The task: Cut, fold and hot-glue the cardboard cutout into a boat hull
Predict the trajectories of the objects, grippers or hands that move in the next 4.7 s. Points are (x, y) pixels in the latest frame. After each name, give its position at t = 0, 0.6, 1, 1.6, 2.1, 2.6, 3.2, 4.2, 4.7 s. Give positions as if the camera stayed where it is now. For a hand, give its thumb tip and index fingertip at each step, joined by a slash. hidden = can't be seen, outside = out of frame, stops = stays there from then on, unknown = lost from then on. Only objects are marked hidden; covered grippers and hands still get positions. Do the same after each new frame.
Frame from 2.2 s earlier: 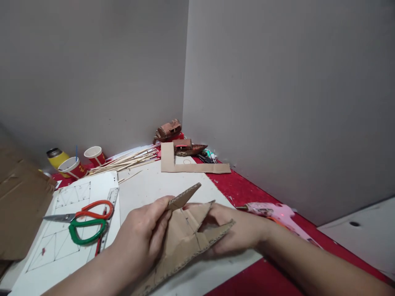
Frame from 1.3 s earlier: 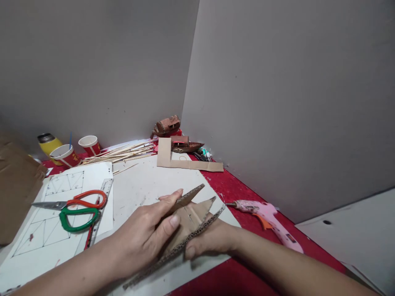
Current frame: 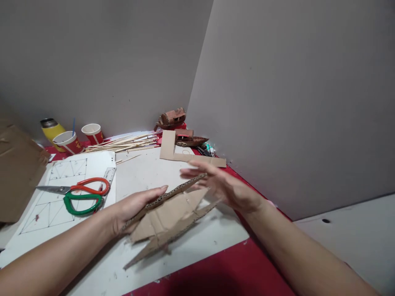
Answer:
pointed cardboard boat hull cutout: (170, 219) (176, 229) (171, 240) (171, 250) (169, 246) (164, 244) (170, 229) (186, 216) (190, 229)
left hand: (169, 187)/(183, 207) (171, 203)/(159, 217) (161, 218)/(160, 225) (163, 231)/(156, 238) (165, 233)/(163, 236) (159, 230)/(161, 230) (141, 200)/(153, 183) (173, 179)/(181, 170) (197, 189)/(197, 180)
right hand: (230, 193)/(191, 165) (184, 212)/(186, 217) (175, 221)/(176, 222) (171, 231)/(174, 237) (174, 235)/(179, 246) (175, 241)/(176, 248) (180, 214)/(177, 219) (188, 185)/(192, 194) (183, 194)/(185, 201)

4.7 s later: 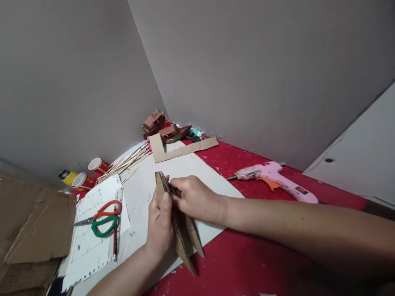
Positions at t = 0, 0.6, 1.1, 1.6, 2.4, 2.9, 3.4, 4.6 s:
pointed cardboard boat hull cutout: (178, 224) (146, 202) (142, 202) (171, 209) (177, 231) (179, 239) (175, 247) (173, 246)
left hand: (166, 190)/(174, 179) (111, 181)/(132, 177) (110, 188)/(135, 181) (108, 172)/(120, 165) (168, 219)/(166, 228) (170, 224)/(169, 233) (169, 228)/(167, 237) (150, 241)/(165, 231)
right hand: (170, 195)/(173, 200) (160, 230)/(156, 184) (160, 224)/(153, 205) (180, 201)/(180, 202) (173, 213)/(178, 213) (180, 222)/(184, 226) unknown

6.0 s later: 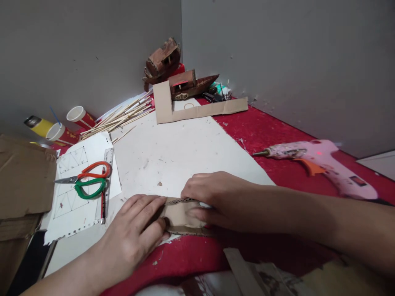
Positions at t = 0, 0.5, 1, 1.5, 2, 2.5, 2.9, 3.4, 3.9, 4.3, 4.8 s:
pointed cardboard boat hull cutout: (178, 216) (179, 212) (176, 178) (155, 195) (155, 202) (159, 203) (164, 203) (162, 200) (164, 190) (157, 202) (179, 254)
left hand: (161, 231)/(166, 224) (164, 221)/(166, 209) (120, 177)/(120, 166) (131, 161)/(160, 158) (127, 175)/(156, 159) (126, 178)/(157, 168) (145, 171)/(169, 170) (154, 177)/(173, 182) (161, 175)/(175, 175) (136, 159)/(168, 161) (158, 183)/(207, 213)
right hand: (191, 212)/(191, 211) (197, 219)/(190, 216) (186, 188)/(179, 173) (159, 191)/(163, 190) (157, 178)/(170, 193) (159, 186)/(168, 195) (163, 189)/(175, 194) (163, 193)/(171, 194) (165, 197)/(170, 196) (173, 163)/(176, 168) (196, 176)/(145, 154)

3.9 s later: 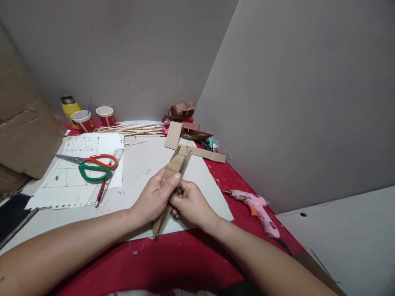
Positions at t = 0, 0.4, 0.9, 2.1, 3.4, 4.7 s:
pointed cardboard boat hull cutout: (170, 187) (166, 192) (183, 218) (176, 209) (178, 211) (173, 219)
left hand: (180, 172)/(183, 178) (165, 158)/(182, 168) (179, 175)/(200, 205) (171, 173)/(178, 174) (180, 176)/(176, 166) (172, 182)/(173, 170)
right hand: (165, 196)/(168, 196) (191, 167)/(186, 174) (212, 169)/(177, 156) (184, 170)/(179, 173) (178, 179)/(177, 175) (174, 182)/(168, 180)

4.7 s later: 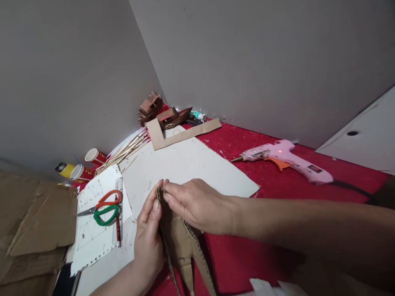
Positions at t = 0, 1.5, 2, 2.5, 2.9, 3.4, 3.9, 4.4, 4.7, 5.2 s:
pointed cardboard boat hull cutout: (179, 238) (177, 230) (174, 225) (173, 229) (173, 228) (175, 231) (174, 221) (177, 239) (180, 243) (186, 249)
left hand: (158, 200)/(158, 184) (161, 199)/(163, 182) (168, 200)/(165, 181) (174, 201)/(172, 184) (171, 200)/(169, 183) (174, 201)/(172, 185) (163, 195)/(158, 177) (141, 193)/(168, 186) (141, 191)/(163, 179) (152, 196)/(172, 187)
right hand: (164, 197)/(163, 193) (170, 184)/(180, 194) (174, 197)/(173, 197) (174, 202)/(176, 207) (173, 197)/(172, 201) (174, 201)/(169, 208) (172, 190)/(184, 199) (163, 196)/(182, 210) (164, 200)/(178, 213) (164, 208)/(169, 215)

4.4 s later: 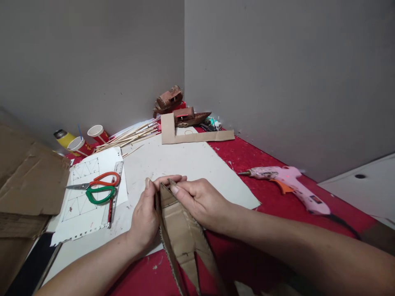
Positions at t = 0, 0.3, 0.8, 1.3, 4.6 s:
pointed cardboard boat hull cutout: (178, 230) (182, 235) (186, 241) (189, 244) (151, 181)
left hand: (150, 178)/(177, 179) (150, 176)/(173, 171) (160, 184)/(183, 180) (163, 185)/(184, 182) (114, 164)/(124, 162)
right hand: (171, 187)/(187, 204) (171, 191)/(183, 207) (168, 198)/(170, 207) (171, 196)/(170, 203) (164, 198)/(168, 169)

